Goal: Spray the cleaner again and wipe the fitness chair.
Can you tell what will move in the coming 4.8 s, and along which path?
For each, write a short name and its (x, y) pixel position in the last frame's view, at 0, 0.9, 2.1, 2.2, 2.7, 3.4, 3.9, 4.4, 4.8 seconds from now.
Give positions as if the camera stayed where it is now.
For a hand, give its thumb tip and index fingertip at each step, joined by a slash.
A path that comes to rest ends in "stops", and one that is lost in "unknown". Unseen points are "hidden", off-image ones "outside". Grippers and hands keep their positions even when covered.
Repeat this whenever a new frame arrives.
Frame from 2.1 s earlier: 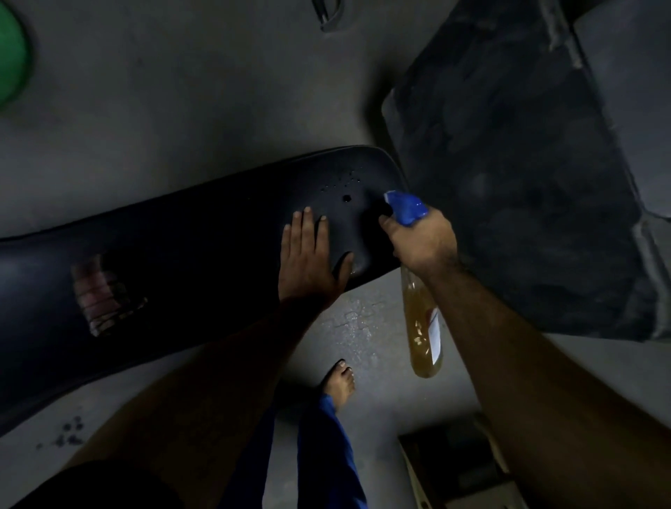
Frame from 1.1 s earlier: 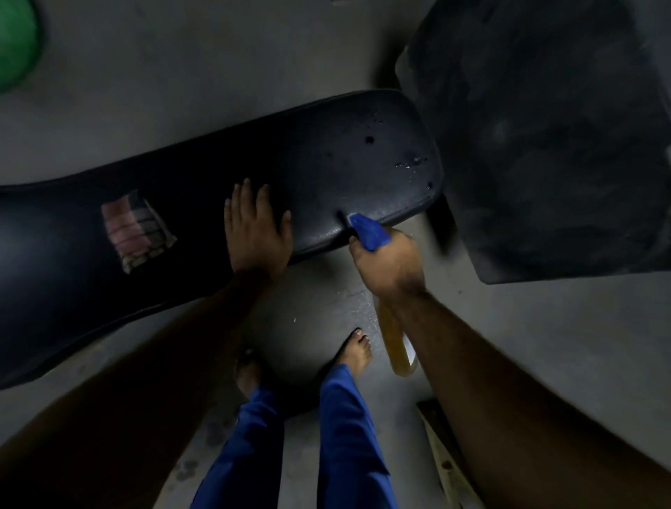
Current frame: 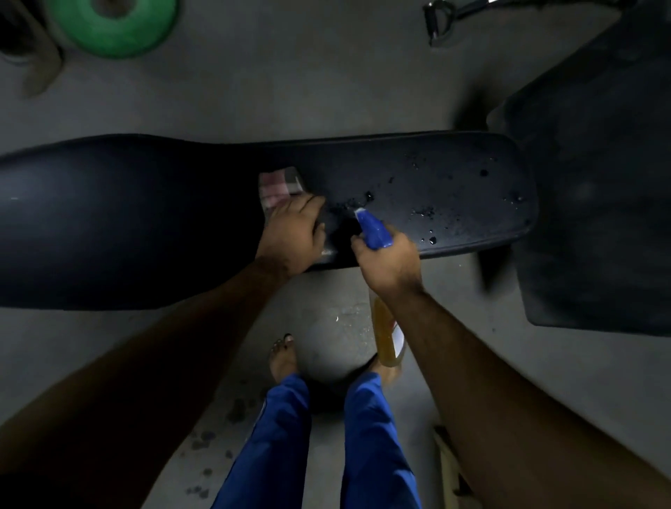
spray bottle with blue nozzle: (382, 292) (135, 180) (106, 186) stops
folded red and grey checked rag: (282, 192) (282, 192) (291, 189) (290, 188) (291, 180) (323, 192) (335, 210) (348, 229) (348, 201)
left hand: (320, 226)/(317, 200) (137, 223)/(127, 184) (234, 212)/(229, 190) (241, 216)/(229, 192) (242, 204)/(233, 183) (277, 210)/(270, 189) (277, 215)/(277, 194) (309, 186)/(306, 165) (313, 187)/(304, 165)
right hand: (352, 234)/(361, 236) (64, 173)/(21, 130) (259, 213)/(255, 183) (260, 214)/(258, 183) (275, 210)/(263, 187) (317, 227)/(300, 196) (323, 237)/(335, 197) (348, 270)/(330, 233) (364, 213)/(358, 180)

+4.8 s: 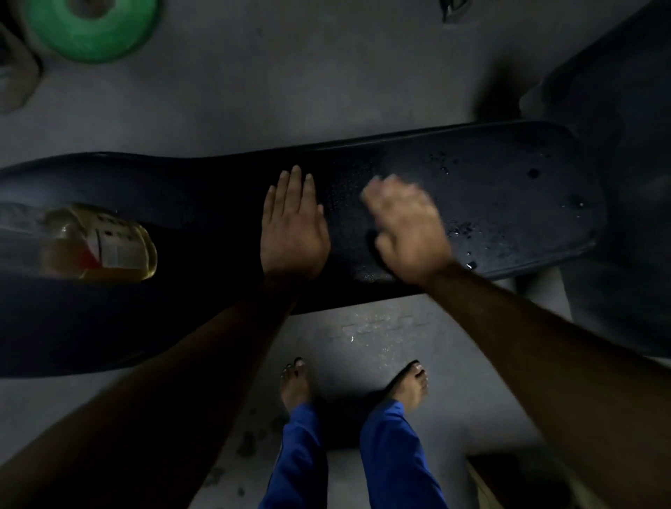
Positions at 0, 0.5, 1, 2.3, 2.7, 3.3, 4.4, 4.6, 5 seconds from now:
folded red and grey checked rag: (358, 219) (357, 170) (425, 130) (499, 199) (499, 168) (499, 122) (532, 137) (535, 162) (539, 211)
left hand: (315, 206)/(303, 178) (316, 205)/(304, 181) (343, 203)/(334, 176) (398, 203)/(382, 174) (405, 206)/(382, 174) (389, 175)/(377, 156) (453, 182)/(437, 151) (470, 178)/(445, 151) (487, 182)/(471, 160)
right hand: (382, 236)/(372, 192) (347, 227)/(328, 188) (386, 154)/(397, 126) (471, 219)/(475, 183) (465, 236)/(474, 194) (447, 164)/(446, 136) (510, 194)/(494, 148) (480, 216)/(479, 172) (506, 268)/(494, 247)

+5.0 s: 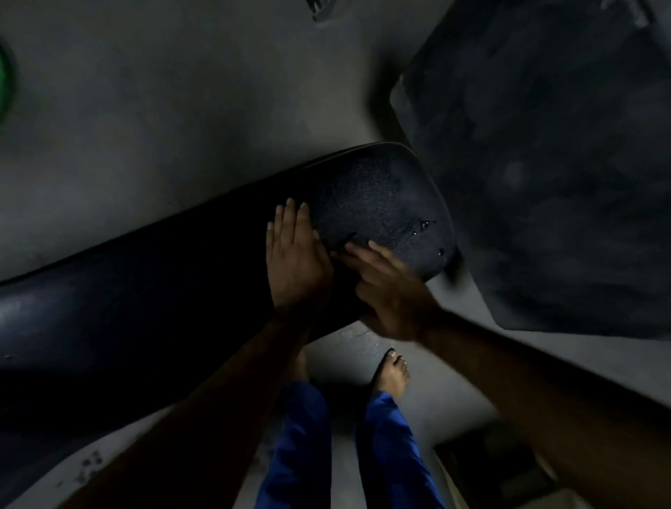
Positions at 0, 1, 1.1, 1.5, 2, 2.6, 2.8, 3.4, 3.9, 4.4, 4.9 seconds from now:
folded red and grey checked rag: (362, 255) (413, 175) (418, 167) (383, 150) (400, 149) (361, 210) (286, 243) (161, 288) (111, 264) (48, 311) outside
left hand: (310, 234)/(299, 209) (328, 207)/(308, 181) (327, 205)/(302, 178) (327, 205)/(302, 178) (326, 204)/(303, 180) (246, 269)/(215, 242) (220, 282)/(204, 253) (111, 354)/(79, 333) (67, 419)/(44, 386) outside outside
right hand: (359, 310)/(349, 287) (400, 247)/(376, 206) (405, 183)/(401, 150) (377, 179)/(360, 156) (386, 168)/(387, 141) (340, 242)/(348, 196) (293, 293)/(268, 248) (154, 334)/(139, 287) (87, 313)/(98, 260) (47, 380)/(23, 328) (0, 409)/outside

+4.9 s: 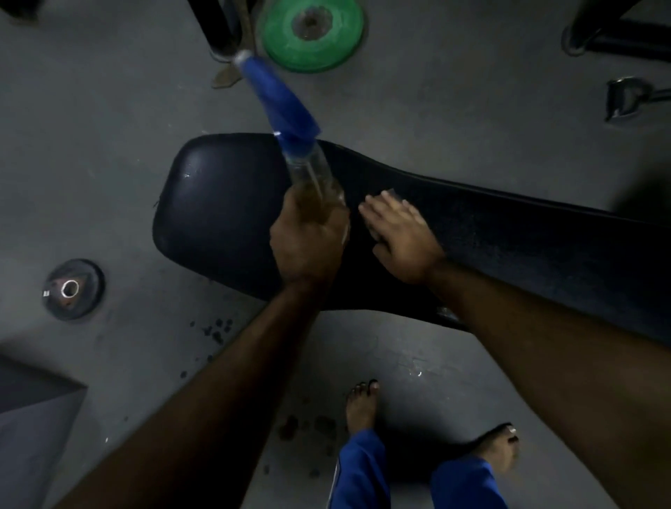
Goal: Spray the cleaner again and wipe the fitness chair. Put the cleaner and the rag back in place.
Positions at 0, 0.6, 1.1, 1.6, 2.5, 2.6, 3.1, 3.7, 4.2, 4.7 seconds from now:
spray bottle with blue nozzle: (306, 168) (250, 181) (265, 172) (306, 194) hidden hidden hidden hidden hidden hidden
folded red and grey checked rag: (388, 210) (346, 232) (395, 248) (445, 263) hidden hidden hidden outside outside outside
left hand: (341, 202)/(318, 186) (285, 204)/(261, 183) (297, 200)/(277, 180) (345, 238)/(326, 213) unknown
right hand: (376, 247)/(363, 207) (353, 272)/(327, 238) (350, 264)/(356, 214) (428, 288)/(425, 244) unknown

